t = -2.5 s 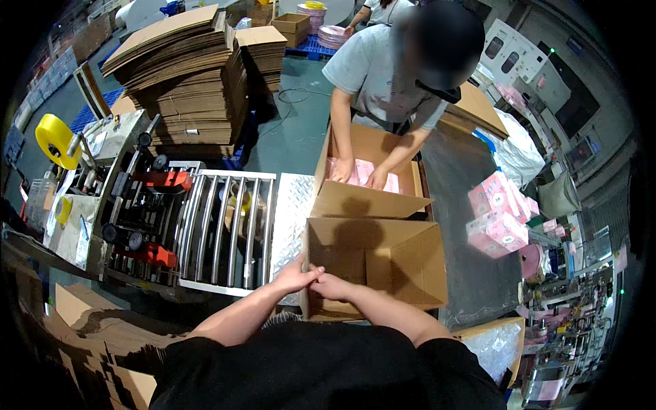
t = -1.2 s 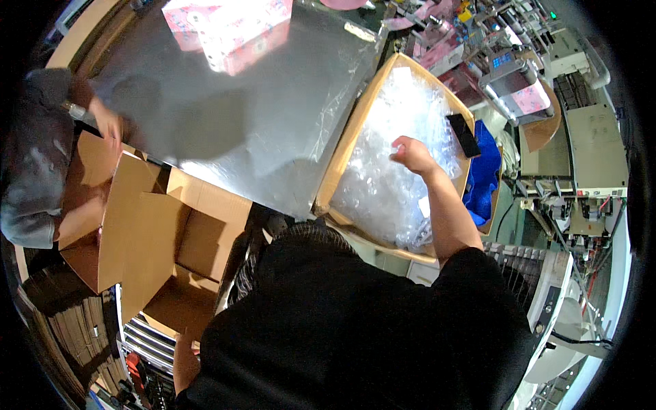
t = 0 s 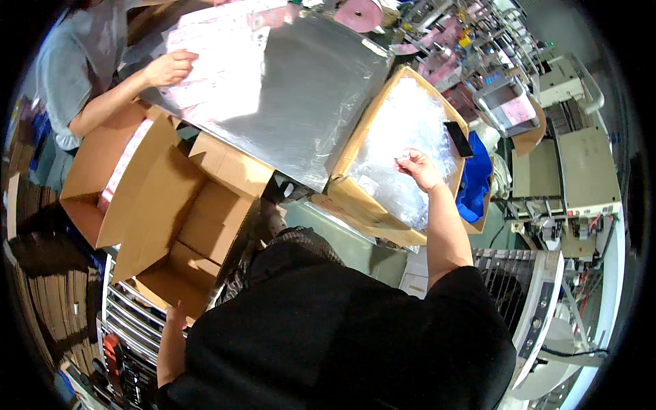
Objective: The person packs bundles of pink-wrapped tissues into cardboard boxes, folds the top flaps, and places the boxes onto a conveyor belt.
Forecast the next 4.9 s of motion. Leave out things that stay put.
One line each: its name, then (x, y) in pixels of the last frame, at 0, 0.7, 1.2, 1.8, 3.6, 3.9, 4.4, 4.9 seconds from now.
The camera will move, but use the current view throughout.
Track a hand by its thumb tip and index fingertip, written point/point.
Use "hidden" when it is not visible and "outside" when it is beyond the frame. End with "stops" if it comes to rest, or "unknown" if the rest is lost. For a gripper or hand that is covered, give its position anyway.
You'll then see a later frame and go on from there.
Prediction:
brown cardboard box: (190, 231) (202, 227) (208, 220) (194, 249) (181, 226) stops
small clear plastic packet: (404, 164) (203, 212) (178, 255) (178, 255) hidden hidden hidden hidden
pink tissue pack: hidden hidden hidden outside outside outside (241, 42) (242, 50)
pink tissue pack: hidden hidden hidden hidden outside outside outside (258, 27)
left hand: (193, 312)/(182, 303) (193, 296)/(181, 291) (184, 292)/(176, 287) (182, 314)/(181, 331) (236, 83)/(212, 75) (237, 77)/(211, 73) (227, 79)/(204, 64) (225, 83)/(204, 69)
right hand: (396, 159)/(394, 158) (185, 239)/(181, 234) (396, 149)/(409, 130) (283, 59)/(283, 47) (237, 43)/(242, 21) (270, 15)/outside (239, 1)/outside (274, 31)/(268, 15)

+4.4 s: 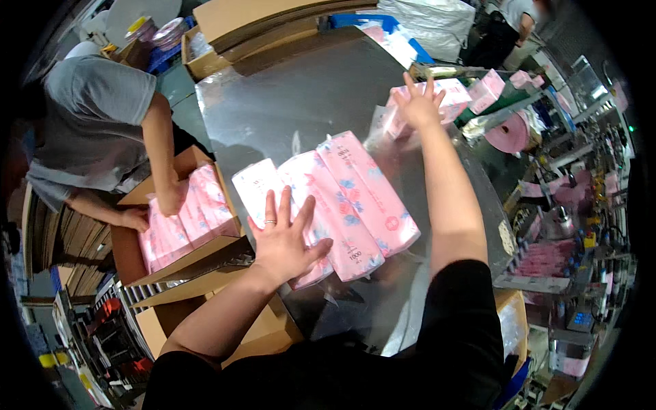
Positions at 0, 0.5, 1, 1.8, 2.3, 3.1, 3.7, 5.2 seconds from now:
pink tissue pack: (279, 220) (272, 223) (277, 226) (254, 255) (152, 352) (173, 336) (191, 322) (191, 322)
pink tissue pack: (330, 215) (323, 222) (327, 222) (308, 262) hidden hidden (206, 312) (206, 312)
pink tissue pack: (369, 192) (364, 207) (368, 207) (352, 264) hidden hidden (219, 308) (222, 302)
pink tissue pack: (430, 105) (399, 191) (405, 190) (388, 265) (222, 331) (242, 324) (241, 304) hidden
pink tissue pack: (486, 91) (486, 91) (419, 118) (434, 256) (254, 321) (263, 318) (262, 300) hidden
pink tissue pack: hidden (497, 78) (497, 78) (497, 78) (497, 78) (497, 78) (375, 110) (257, 278)
pink tissue pack: hidden hidden hidden (347, 206) (347, 206) (347, 206) (347, 206) (307, 240)
left hand: (327, 244)/(309, 199) (321, 250)/(306, 206) (321, 253)/(307, 209) (194, 253)/(232, 244) (140, 321)/(163, 320) (223, 351)/(220, 347) (259, 332)/(256, 320) (307, 293)/(293, 263)
right hand: (396, 98)/(408, 85) (418, 192)/(422, 161) (421, 134)/(418, 101) (414, 218)/(398, 218) (267, 277)/(274, 284) (257, 312)/(245, 293) (361, 94)/(373, 88) (381, 178)/(400, 151)

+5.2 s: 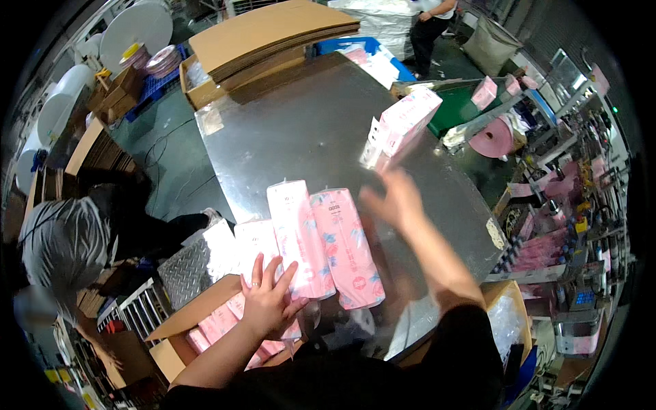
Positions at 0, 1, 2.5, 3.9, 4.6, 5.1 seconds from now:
brown cardboard box: (220, 333) (220, 333) (220, 333) (220, 333) (217, 341) (216, 350)
pink tissue pack: (263, 275) (264, 251) (132, 401) hidden (131, 409) (131, 409)
pink tissue pack: (300, 239) (303, 241) (139, 396) hidden (153, 393) (153, 393)
pink tissue pack: (346, 246) (346, 246) (225, 347) (208, 353) stops
pink tissue pack: (405, 123) (405, 123) (236, 335) (227, 343) (218, 355) (218, 355)
pink tissue pack: (484, 92) (408, 117) (276, 300) (278, 320) (268, 319) hidden
left hand: (306, 303)/(292, 276) (305, 290)/(289, 263) (149, 351)/(170, 344) unknown
right hand: (366, 195)/(382, 169) (388, 144)/(411, 123) (269, 277)/(276, 277) (259, 369)/(240, 358) (278, 288)/(263, 260) (248, 328)/(247, 303)

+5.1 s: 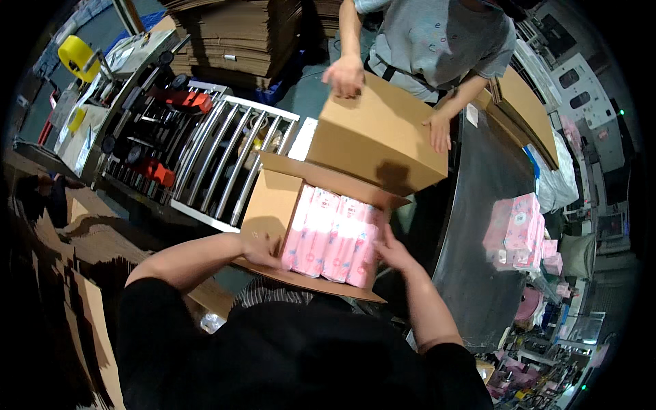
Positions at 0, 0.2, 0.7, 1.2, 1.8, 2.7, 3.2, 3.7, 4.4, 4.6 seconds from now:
brown cardboard box: (323, 231) (324, 222) (311, 228) (327, 217) (312, 206) (320, 214) (346, 232) (307, 207) (218, 143) (200, 132)
left hand: (282, 269)/(279, 238) (280, 257)/(286, 217) (264, 205)/(248, 199) (290, 194)/(280, 186) (278, 179)/(271, 158) (271, 186)/(278, 198) (290, 204)/(301, 213) (256, 164)/(268, 175) (206, 130)/(193, 108) (228, 155)/(213, 127)
right hand: (375, 244)/(384, 228) (357, 240)/(364, 216) (374, 243)/(382, 233) (405, 237)/(388, 241) (392, 243)/(380, 247) (400, 236)/(397, 244) (429, 232)/(424, 239) (389, 221)/(380, 222) (275, 147)/(285, 147) (248, 128)/(265, 127)

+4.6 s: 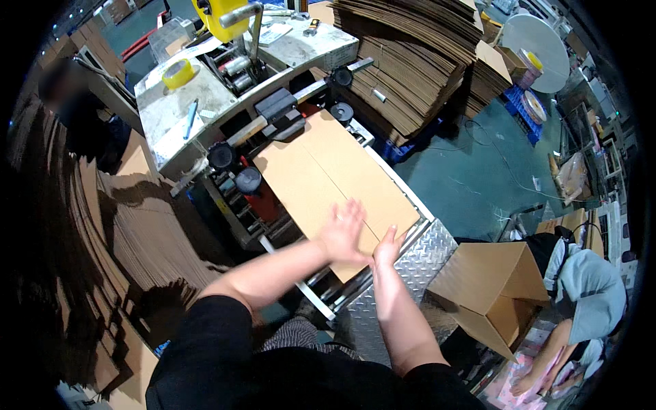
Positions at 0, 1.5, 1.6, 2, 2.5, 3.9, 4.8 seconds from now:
brown cardboard box: (336, 193) (300, 277) (300, 277) (300, 277) (300, 277) (300, 277) hidden
brown cardboard box: hidden hidden hidden hidden hidden (412, 407) (442, 399)
right hand: (396, 227)/(408, 227) (399, 329)/(398, 318) (399, 331)/(399, 319) (419, 341)/(423, 325) (485, 409)/(526, 387) outside (465, 382)/(472, 374)

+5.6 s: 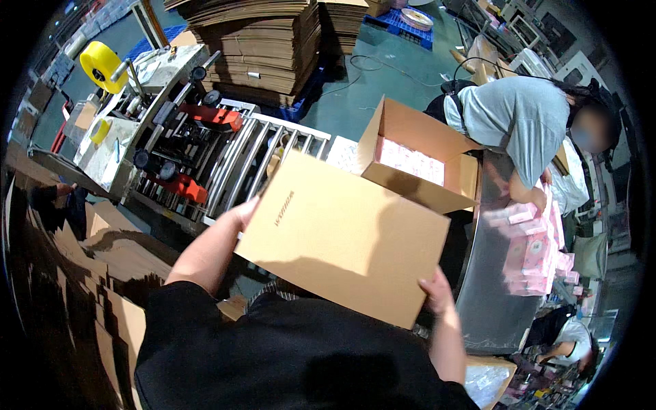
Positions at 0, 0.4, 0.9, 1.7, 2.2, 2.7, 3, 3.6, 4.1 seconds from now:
brown cardboard box: (343, 236) (396, 248) (368, 253) (367, 237) (370, 229) (373, 233) (376, 229) (380, 237) (389, 250)
small clear plastic packet: hidden hidden hidden hidden (430, 383) (446, 394) (455, 400) (450, 291) (413, 251)
left hand: (272, 184)/(286, 198) (343, 235)/(328, 210) (279, 225)/(270, 209) (315, 214)/(317, 197) (321, 208)/(318, 191) (318, 209)/(319, 193) (320, 209)/(322, 194) (327, 221)/(324, 202) (334, 227)/(329, 204)
right hand: (419, 279)/(416, 259) (325, 255)/(327, 240) (406, 294)/(432, 271) (474, 381)/(479, 381) (428, 384)/(436, 381) (453, 395)/(453, 395) (465, 398)/(464, 402) (462, 297)/(461, 296) (418, 256)/(415, 256)

